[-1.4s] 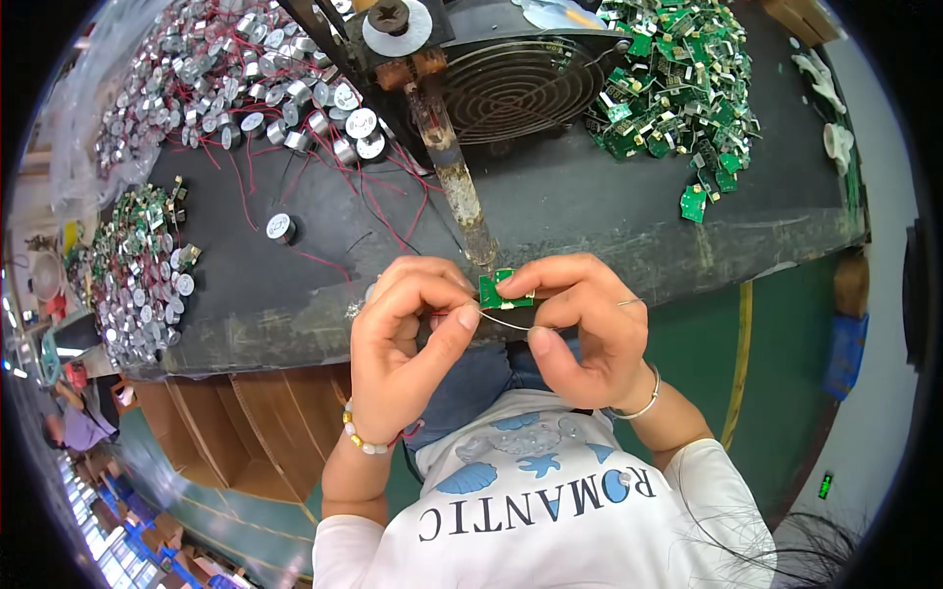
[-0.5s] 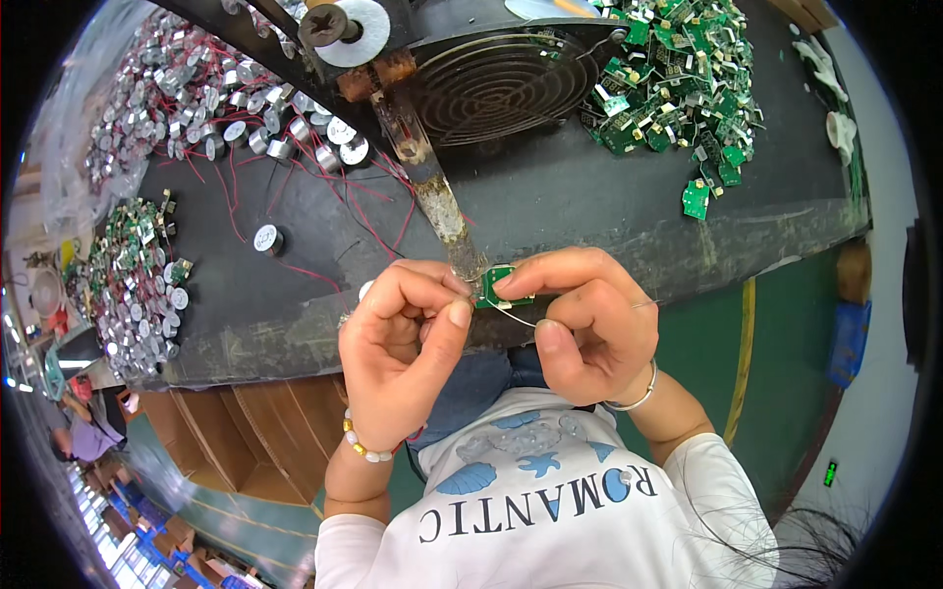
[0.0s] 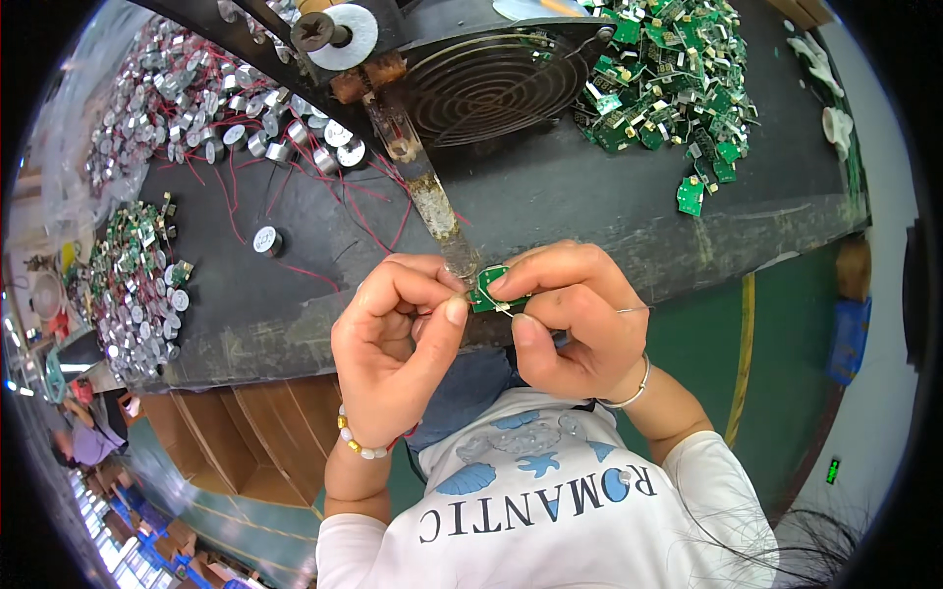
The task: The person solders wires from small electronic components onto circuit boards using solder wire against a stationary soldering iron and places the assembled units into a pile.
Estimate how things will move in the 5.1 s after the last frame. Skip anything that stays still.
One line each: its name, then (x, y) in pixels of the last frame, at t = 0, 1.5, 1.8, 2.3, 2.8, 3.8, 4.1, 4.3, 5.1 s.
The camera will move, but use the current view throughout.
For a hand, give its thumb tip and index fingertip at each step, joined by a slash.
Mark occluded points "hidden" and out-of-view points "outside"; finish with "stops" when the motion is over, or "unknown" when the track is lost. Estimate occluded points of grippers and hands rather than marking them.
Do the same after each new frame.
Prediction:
solder wire: (504, 311) (548, 377) (550, 398) (579, 329) (602, 260) (553, 318) (530, 342) (523, 335) (502, 305)
green circuit board: (497, 290) (178, 274) stops
green circuit board: (690, 196) (690, 196) (690, 196) (689, 199) (590, 243) (531, 290) (510, 307) (492, 303) (491, 271)
silver round component with wires: (267, 240) (381, 382) (403, 408) hidden hidden (367, 311) hidden hidden hidden
left hand: (461, 309)/(449, 306) (438, 367)/(436, 361) (455, 395)/(452, 379) (338, 280)/(338, 282) (332, 292)/(329, 291) (457, 315)/(451, 312) (462, 316)/(455, 310) (468, 323)/(460, 315) (451, 301)/(439, 295)
right hand: (510, 317)/(532, 325) (539, 351)/(570, 355) (508, 384)/(542, 382) (687, 209)/(702, 215) (584, 253)/(601, 258) (543, 312)/(563, 309) (521, 325)/(559, 330) (523, 326)/(554, 326) (524, 309)/(544, 313)

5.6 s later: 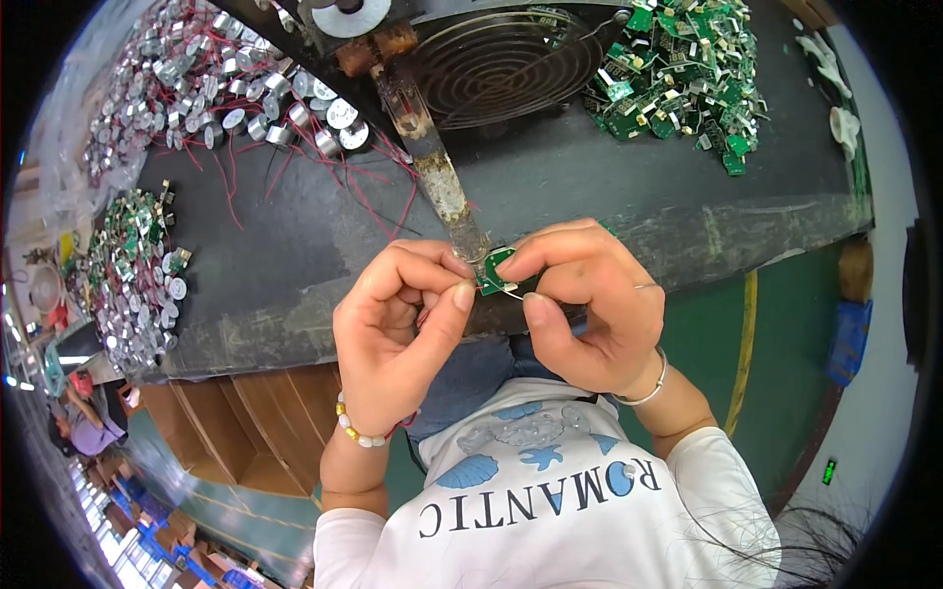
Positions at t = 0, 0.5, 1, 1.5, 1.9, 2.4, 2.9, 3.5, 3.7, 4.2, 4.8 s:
solder wire: (510, 293) (501, 295) (499, 286) (546, 317) (577, 329) (573, 297) (525, 328) (502, 391) (496, 404) (525, 332) (530, 316)
green circuit board: (497, 271) (497, 279) (494, 273) (478, 290) (158, 194) hidden hidden hidden hidden hidden hidden
green circuit board: (607, 230) (607, 230) (607, 230) (607, 230) (607, 230) (607, 230) (607, 230) (607, 230) (607, 230) (546, 296) (531, 294)
silver round component with wires: hidden hidden hidden hidden hidden hidden (283, 219) (418, 409) (400, 386) (355, 326) hidden
left hand: (468, 297)/(455, 290) (468, 304)/(456, 300) (461, 293)/(447, 288) (427, 303)/(417, 306) (163, 215)/(147, 196) (259, 175)/(239, 144) (318, 231)/(284, 212) (436, 416)/(445, 388) (487, 415)/(482, 382) (446, 323)/(442, 318) (469, 325)/(466, 323)
right hand: (522, 297)/(541, 302) (515, 302)/(536, 306) (510, 284)/(527, 287) (562, 309)/(566, 309) (598, 329)/(601, 323) (616, 304)/(610, 308) (577, 338)/(569, 337) (508, 375)/(535, 371) (513, 372)/(542, 375) (542, 310)/(579, 323) (537, 293)/(588, 313)

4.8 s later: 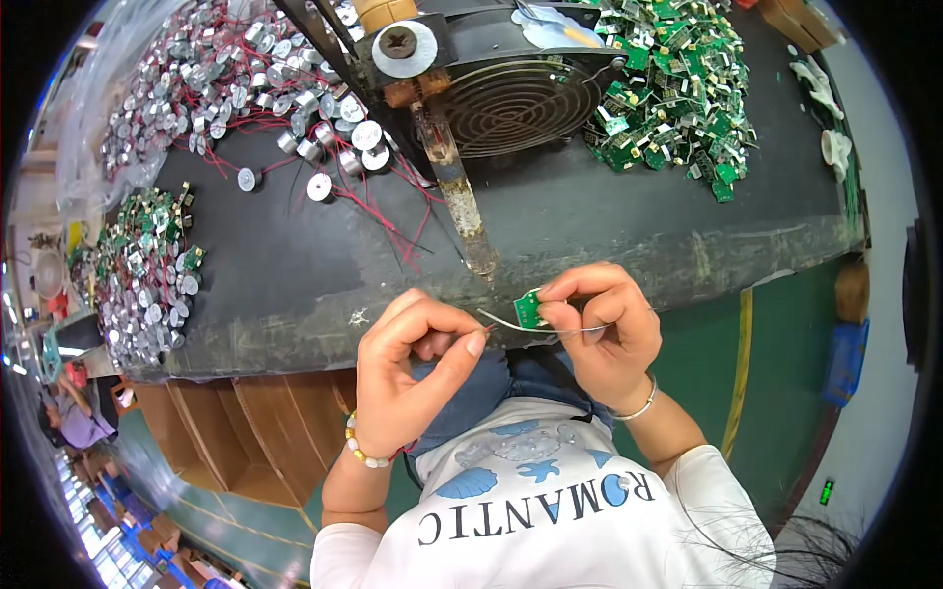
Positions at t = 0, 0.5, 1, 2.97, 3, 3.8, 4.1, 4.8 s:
solder wire: (530, 330) (510, 327) (530, 315) (501, 368) (498, 372) hidden hidden (650, 109)
green circuit board: (532, 308) (512, 291) (517, 273) hidden hidden hidden hidden hidden
left hand: (474, 338)/(471, 336) (475, 319)/(471, 311) (471, 309)/(463, 300) (313, 210)/(303, 173) (324, 212)/(310, 180) (412, 352)/(405, 350) (308, 286)/(310, 291) (323, 259)/(320, 254)
right hand: (537, 310)/(584, 329) (532, 329)/(559, 338) (554, 312)/(585, 327) (527, 375)/(540, 371) (525, 382)/(539, 376) (653, 249)/(668, 266) (741, 118)/(739, 125) (661, 157)/(659, 169)

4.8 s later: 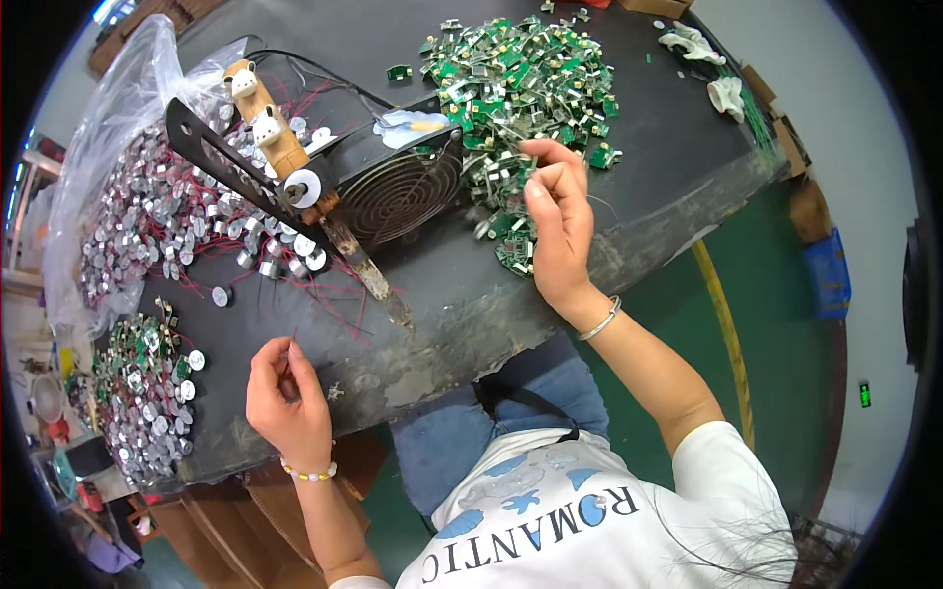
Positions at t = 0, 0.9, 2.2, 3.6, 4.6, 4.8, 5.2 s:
solder wire: (508, 152) hidden hidden (448, 346) (449, 349) (444, 347) (460, 356)
green circuit board: hidden (503, 294) (460, 340) (436, 325) (440, 337) (436, 334) (415, 372)
silver round component with wires: hidden (323, 385) (344, 377) hidden (344, 358) (309, 360) (249, 361)
left hand: (294, 350)/(291, 346) (401, 376)/(395, 371) (419, 380)/(413, 380) (411, 349)/(398, 345) (417, 358)/(406, 354) (414, 355)/(402, 350) (375, 384)/(369, 388)
right hand: (528, 186)/(533, 196) (501, 324)/(535, 323) (477, 353)/(511, 355) (471, 346)/(502, 352) (468, 352)/(501, 355) (463, 351)/(498, 355) (495, 341)/(502, 345)

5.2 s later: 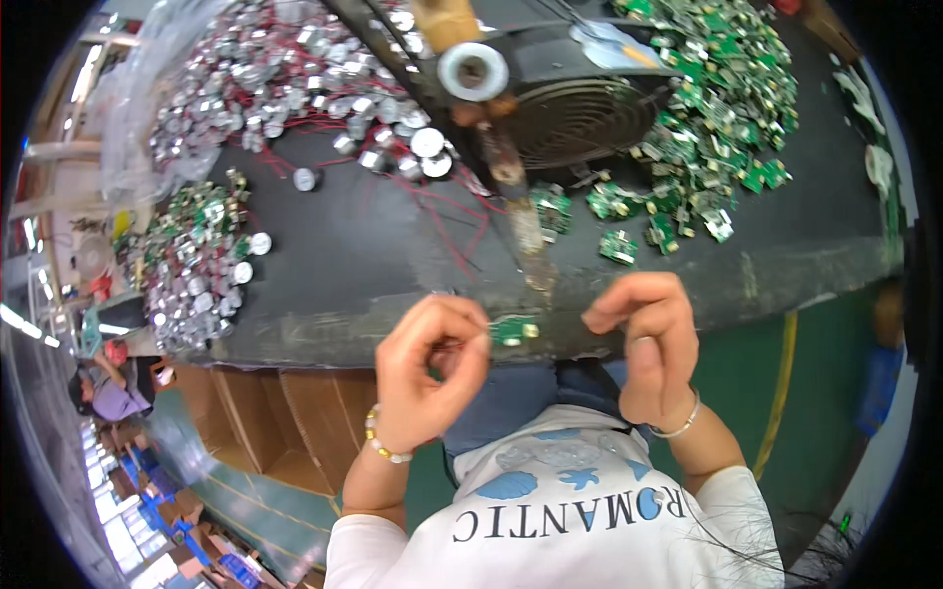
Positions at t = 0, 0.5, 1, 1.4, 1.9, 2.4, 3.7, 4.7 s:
solder wire: (571, 333) (579, 343) (592, 287) (600, 241) hidden hidden (556, 334) (556, 322)
green circuit board: (617, 247) (617, 247) (617, 247) (611, 250) (597, 298) (601, 313) (560, 306) (556, 303)
silver round component with wires: (320, 264) (255, 248) stops
silver round component with wires: (305, 178) (292, 197) (467, 423) (458, 395) (444, 355) (431, 313) hidden hidden
left hand: (463, 330)/(455, 333) (338, 196)/(319, 181) (501, 428)/(511, 380) (403, 293)/(399, 290) (489, 325)/(482, 318) (508, 332)/(507, 321) (523, 324)/(516, 318) (524, 324)/(514, 314)
right hand: (619, 335)/(621, 340) (602, 374)/(609, 367) (554, 387)/(583, 389) (612, 279)/(629, 273) (608, 309)/(631, 326) (601, 337)/(629, 347) (577, 347)/(596, 355) (568, 336)/(589, 344)

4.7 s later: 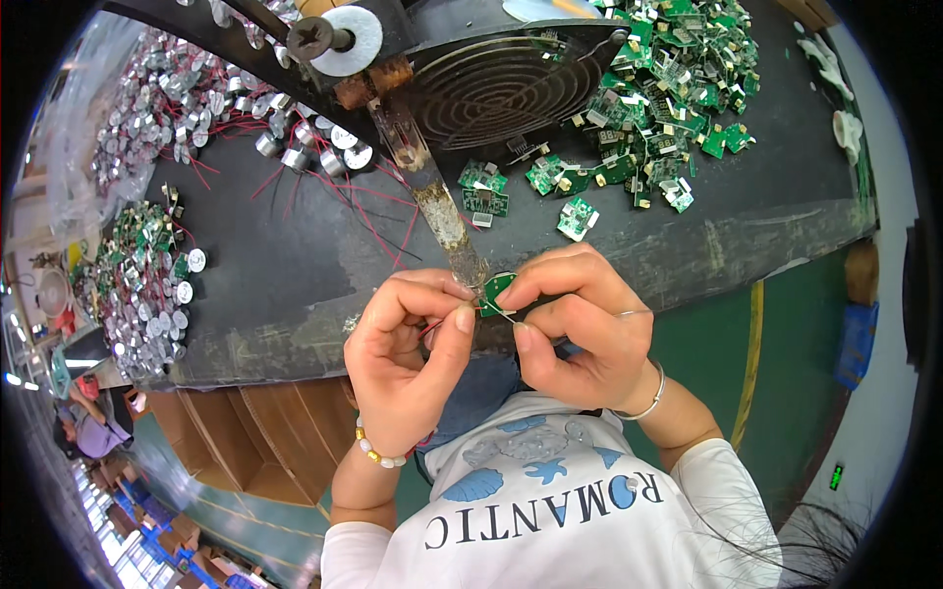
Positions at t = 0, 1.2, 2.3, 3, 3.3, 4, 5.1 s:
solder wire: (502, 314) (524, 368) (534, 360) (584, 241) (564, 252) hidden (506, 308)
green circuit board: (576, 219) (576, 219) (576, 219) (594, 237) (586, 254) (565, 294) (508, 279)
silver round component with wires: hidden (307, 167) hidden (340, 323) (352, 320) (354, 320) hidden
left hand: (468, 319)/(455, 309) (320, 187)/(303, 162) (446, 376)/(436, 368) (428, 332)/(424, 324) (450, 328)/(443, 324) (456, 328)/(449, 326) (459, 299)/(446, 294)
right hand: (518, 329)/(541, 335) (540, 377)/(554, 370) (532, 334)/(569, 343) (593, 250)/(615, 252) (562, 254)/(592, 256) (561, 311)/(585, 311) (532, 311)/(555, 324)

